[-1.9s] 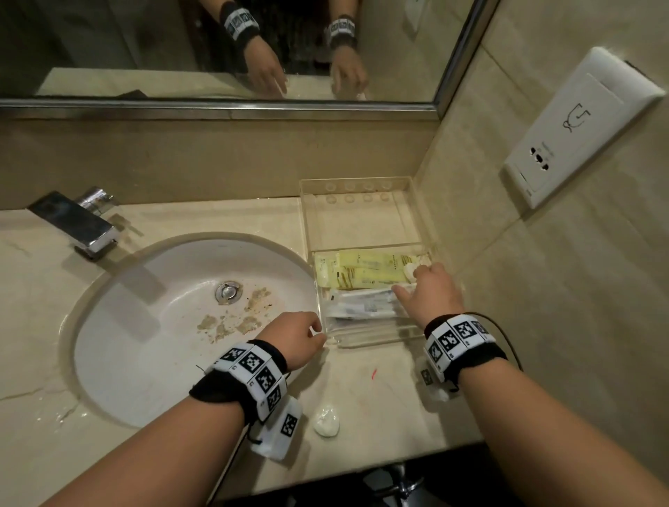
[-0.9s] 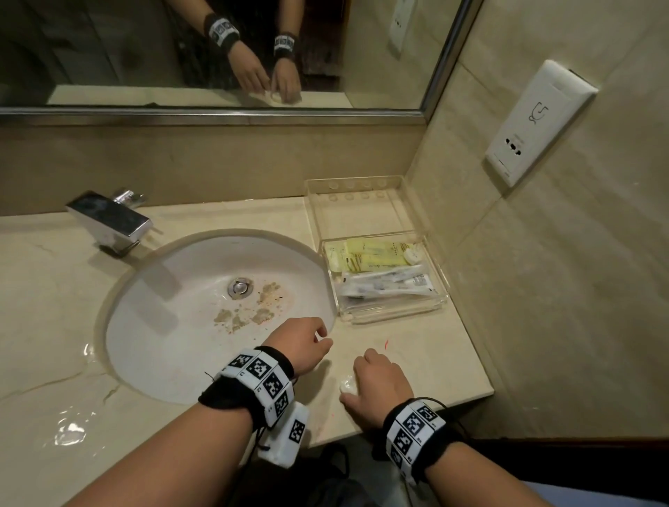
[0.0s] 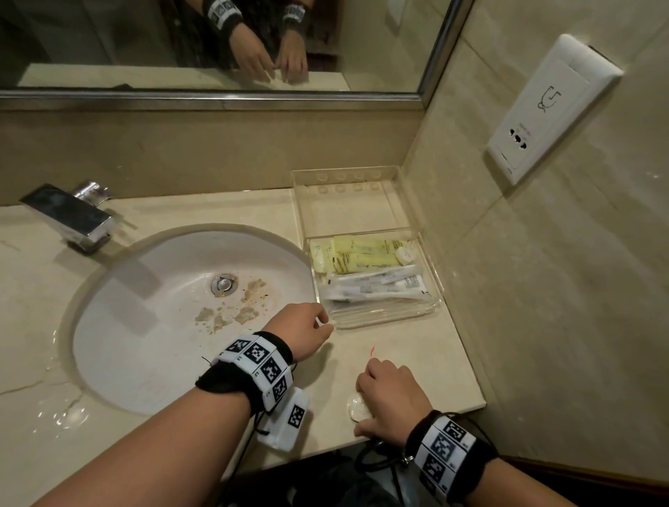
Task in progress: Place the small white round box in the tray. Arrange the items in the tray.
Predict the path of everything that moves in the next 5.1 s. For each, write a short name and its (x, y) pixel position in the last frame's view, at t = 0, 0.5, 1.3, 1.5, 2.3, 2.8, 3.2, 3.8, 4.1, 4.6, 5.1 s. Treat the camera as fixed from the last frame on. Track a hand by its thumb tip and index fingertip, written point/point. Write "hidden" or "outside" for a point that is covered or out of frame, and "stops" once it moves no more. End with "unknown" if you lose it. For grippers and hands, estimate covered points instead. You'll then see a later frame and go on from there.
small white round box: (360, 408) (362, 382) (407, 284) (408, 283) hidden hidden hidden hidden hidden hidden hidden
left hand: (331, 321)/(326, 320) (336, 322)/(331, 321) (328, 314)/(323, 316) (324, 313)/(320, 316) outside unknown
right hand: (352, 425)/(361, 384) (352, 389)/(367, 370) (397, 287)/(417, 284) (392, 285)/(414, 275) outside unknown

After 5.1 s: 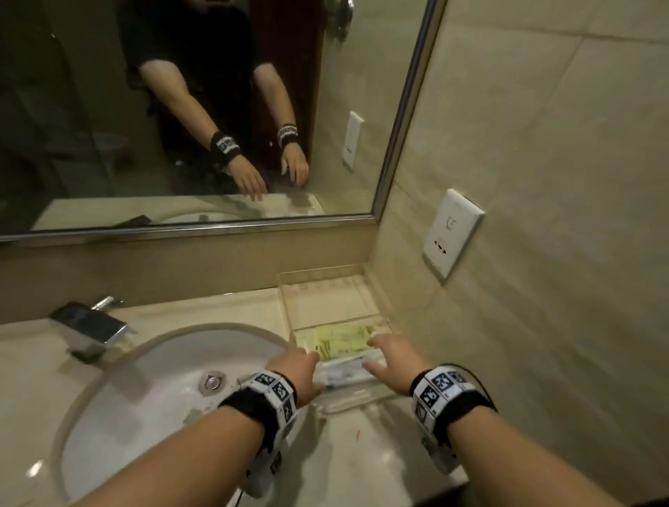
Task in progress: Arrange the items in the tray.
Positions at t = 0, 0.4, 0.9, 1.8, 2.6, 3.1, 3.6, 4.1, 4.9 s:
left hand: (324, 381)/(315, 360) (338, 407)/(336, 373) (349, 391)/(341, 342) (341, 365)/(330, 337) (355, 400)/(340, 352) (346, 407)/(348, 371) (326, 433)/(328, 389) (326, 432)/(329, 417) (353, 425)/(342, 407)
right hand: (362, 360)/(367, 341) (353, 396)/(356, 369) (347, 360)/(349, 342) (339, 355)/(343, 337) (347, 370)/(348, 349) (356, 390)/(353, 372) (381, 405)/(371, 382) (405, 421)/(389, 406) (376, 408)/(373, 393)

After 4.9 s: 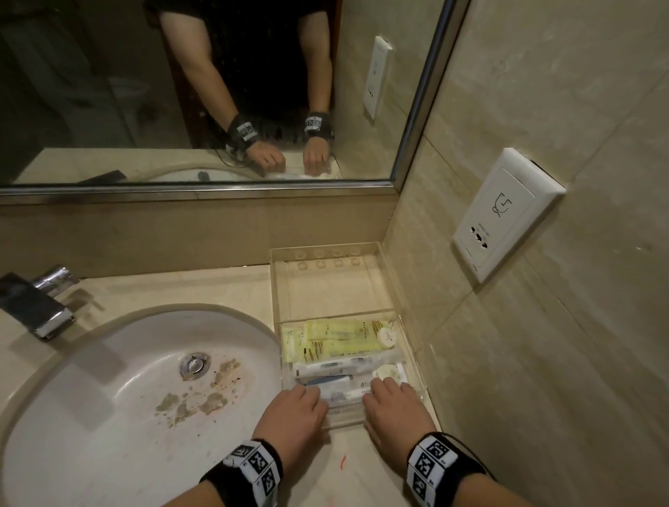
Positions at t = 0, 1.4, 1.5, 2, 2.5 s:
small white round box: (386, 373) (388, 362) (386, 362) (372, 321) (367, 302)
small white round box: (387, 337) (388, 325) (386, 326) (375, 290) (368, 273)
clear plastic toiletry tray: (347, 367) (347, 356) (346, 355) (337, 315) (332, 295)
white wrapped toothbrush packets: (347, 377) (347, 369) (346, 368) (335, 323) (332, 303)
left hand: (336, 454)/(325, 428) (287, 371)/(290, 388) (285, 368)/(290, 385) (293, 345)/(275, 325) (293, 333)/(299, 298)
right hand: (368, 432)/(368, 411) (403, 380)/(428, 361) (399, 376)/(426, 359) (376, 345)/(407, 331) (356, 327)/(381, 289)

